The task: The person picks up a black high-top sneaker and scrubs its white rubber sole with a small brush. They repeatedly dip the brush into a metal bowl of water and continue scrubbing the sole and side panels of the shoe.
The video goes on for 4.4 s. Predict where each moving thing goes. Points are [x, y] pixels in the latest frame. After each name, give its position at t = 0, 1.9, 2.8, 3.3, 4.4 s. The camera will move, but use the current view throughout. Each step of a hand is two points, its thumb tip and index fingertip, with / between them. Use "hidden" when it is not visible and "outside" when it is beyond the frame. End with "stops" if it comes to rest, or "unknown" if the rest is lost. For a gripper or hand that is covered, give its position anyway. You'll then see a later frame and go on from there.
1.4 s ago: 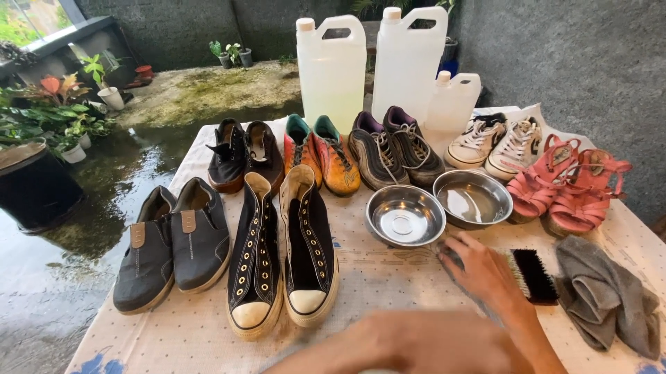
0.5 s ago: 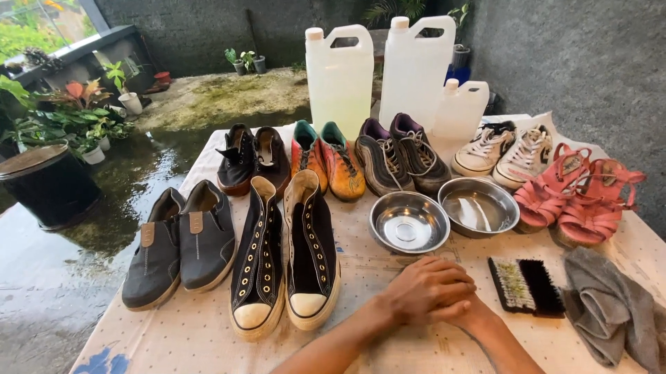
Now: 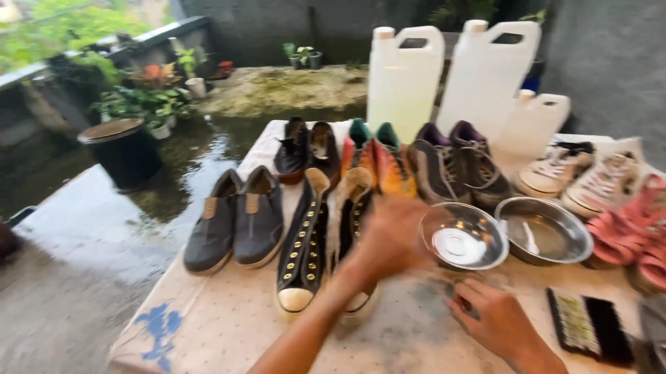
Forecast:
black high-top sneaker: [304, 247] [399, 273] [512, 322] [520, 328] [498, 315]
left hand: [434, 241]/[444, 228] [369, 212]/[374, 200] [434, 342]/[430, 297] [435, 305]/[422, 268] [411, 288]/[401, 271]
right hand: [452, 308]/[457, 308] [420, 321]/[447, 297] [578, 348]/[595, 347] outside/[609, 365] [560, 359]/[574, 332]

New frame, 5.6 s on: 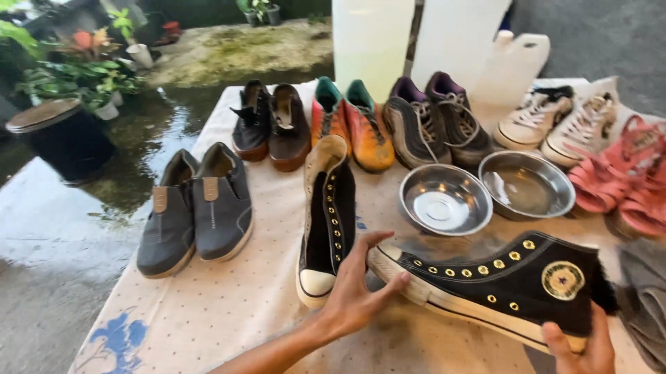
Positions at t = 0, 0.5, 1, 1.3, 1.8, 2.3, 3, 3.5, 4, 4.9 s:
black high-top sneaker: [499, 288] [496, 289] [494, 288] [493, 289] [491, 290] [487, 288] [464, 271] [463, 251] [465, 253] [450, 291]
black high-top sneaker: [327, 223] [329, 223] [291, 215] [287, 222] [287, 217] stops
small brush with pale bristles: [562, 275] [562, 275] [562, 275] [562, 275] [562, 275] [562, 275] [562, 275] [565, 274] [575, 273] [595, 243]
left hand: [401, 271]/[388, 232] [341, 214]/[324, 196] [293, 198]/[287, 198] [284, 204]/[279, 210] [392, 263]/[394, 241] [409, 284]/[400, 247] [393, 255]/[386, 235] [387, 253]/[381, 234] [389, 257]/[381, 236] [371, 273]/[371, 248]
right hand: [545, 323]/[574, 294] [545, 320]/[574, 295] [543, 321]/[573, 299] [543, 324]/[572, 299] [540, 321]/[560, 303] [536, 323]/[559, 304] [556, 300]/[547, 273] [561, 289]/[583, 267] [565, 278]/[592, 271] [609, 252]/[648, 235]

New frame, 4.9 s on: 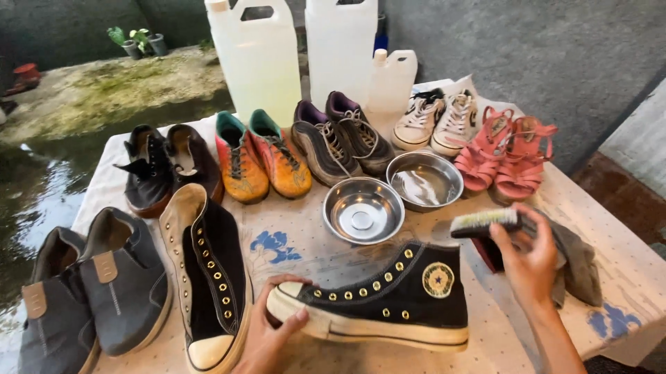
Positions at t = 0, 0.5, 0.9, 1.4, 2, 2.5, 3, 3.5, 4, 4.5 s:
small brush with pale bristles: [485, 223] [430, 166] [422, 174] [421, 176] [423, 160] [430, 155] [430, 152] [430, 151] [421, 153] [426, 159]
right hand: [495, 229]/[516, 208] [416, 171]/[421, 152] [412, 183]/[416, 163] [412, 180]/[420, 172] [418, 168]/[406, 144] [419, 162]/[417, 135] [421, 157]/[416, 132] [424, 157]/[415, 135] [419, 156]/[409, 135] [416, 159]/[413, 137]

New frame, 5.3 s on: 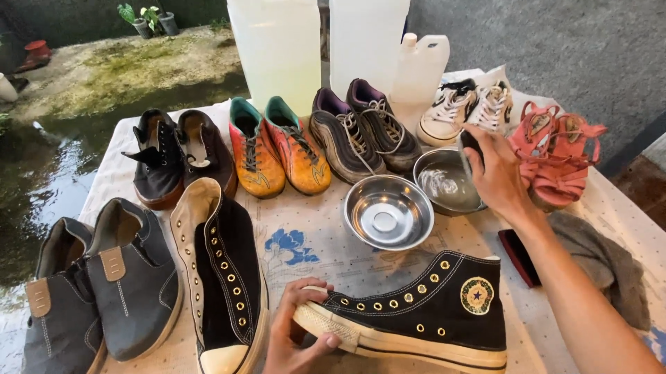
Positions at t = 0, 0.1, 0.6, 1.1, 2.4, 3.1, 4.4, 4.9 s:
black high-top sneaker: [418, 314] [419, 312] [419, 312] [417, 313] [418, 311] [416, 309] [412, 306] [412, 300]
small brush with pale bristles: [469, 152] [471, 145] [465, 142] [479, 137] [464, 140] [484, 146] [464, 151] [473, 136]
right hand: [467, 146]/[464, 123] [468, 145]/[466, 121] [465, 145]/[460, 123] [464, 139]/[461, 118] [463, 138]/[460, 119] [495, 131]/[495, 118] [440, 153]/[468, 127] [447, 154]/[474, 117]

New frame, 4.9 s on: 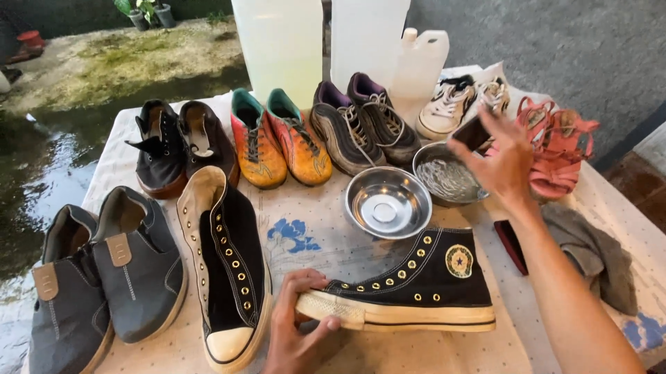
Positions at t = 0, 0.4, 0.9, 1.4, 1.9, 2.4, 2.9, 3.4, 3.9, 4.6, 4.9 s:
small brush with pale bristles: [471, 133] [461, 154] [458, 152] [464, 158] [473, 162] [464, 165] [471, 282] [436, 310] [448, 324] [437, 321] [436, 321]
left hand: [338, 317]/[328, 288] [337, 317]/[327, 287] [339, 318]/[327, 288] [338, 317]/[327, 286] [337, 317]/[327, 285] [339, 317]/[327, 286] [341, 327]/[326, 299] [347, 332]/[329, 303] [355, 341]/[333, 308] stops
right hand: [447, 150]/[473, 115] [444, 159]/[465, 129] [435, 157]/[462, 130] [441, 168]/[463, 139] [449, 179]/[467, 150] [448, 175]/[467, 143] [451, 284]/[480, 245] [405, 320]/[445, 282] [411, 341]/[445, 303] [393, 340]/[432, 306] [392, 339]/[432, 304]

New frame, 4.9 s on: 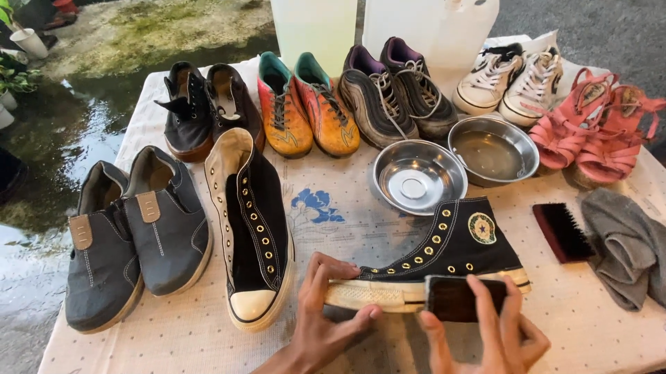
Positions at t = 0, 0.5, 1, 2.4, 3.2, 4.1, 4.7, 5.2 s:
small brush with pale bristles: [466, 298] [470, 294] [457, 296] [440, 311] [439, 302] [452, 293] [466, 293] [465, 290]
left hand: [378, 308]/[356, 277] [378, 308]/[356, 280] [372, 305]/[371, 278] [374, 310]/[378, 284] [373, 313]/[378, 288] [378, 319]/[379, 292] stops
right hand: [417, 312]/[463, 281] [419, 304]/[461, 275] [422, 306]/[465, 276] [423, 320]/[458, 279] [412, 310]/[451, 274] [420, 308]/[454, 268] stops

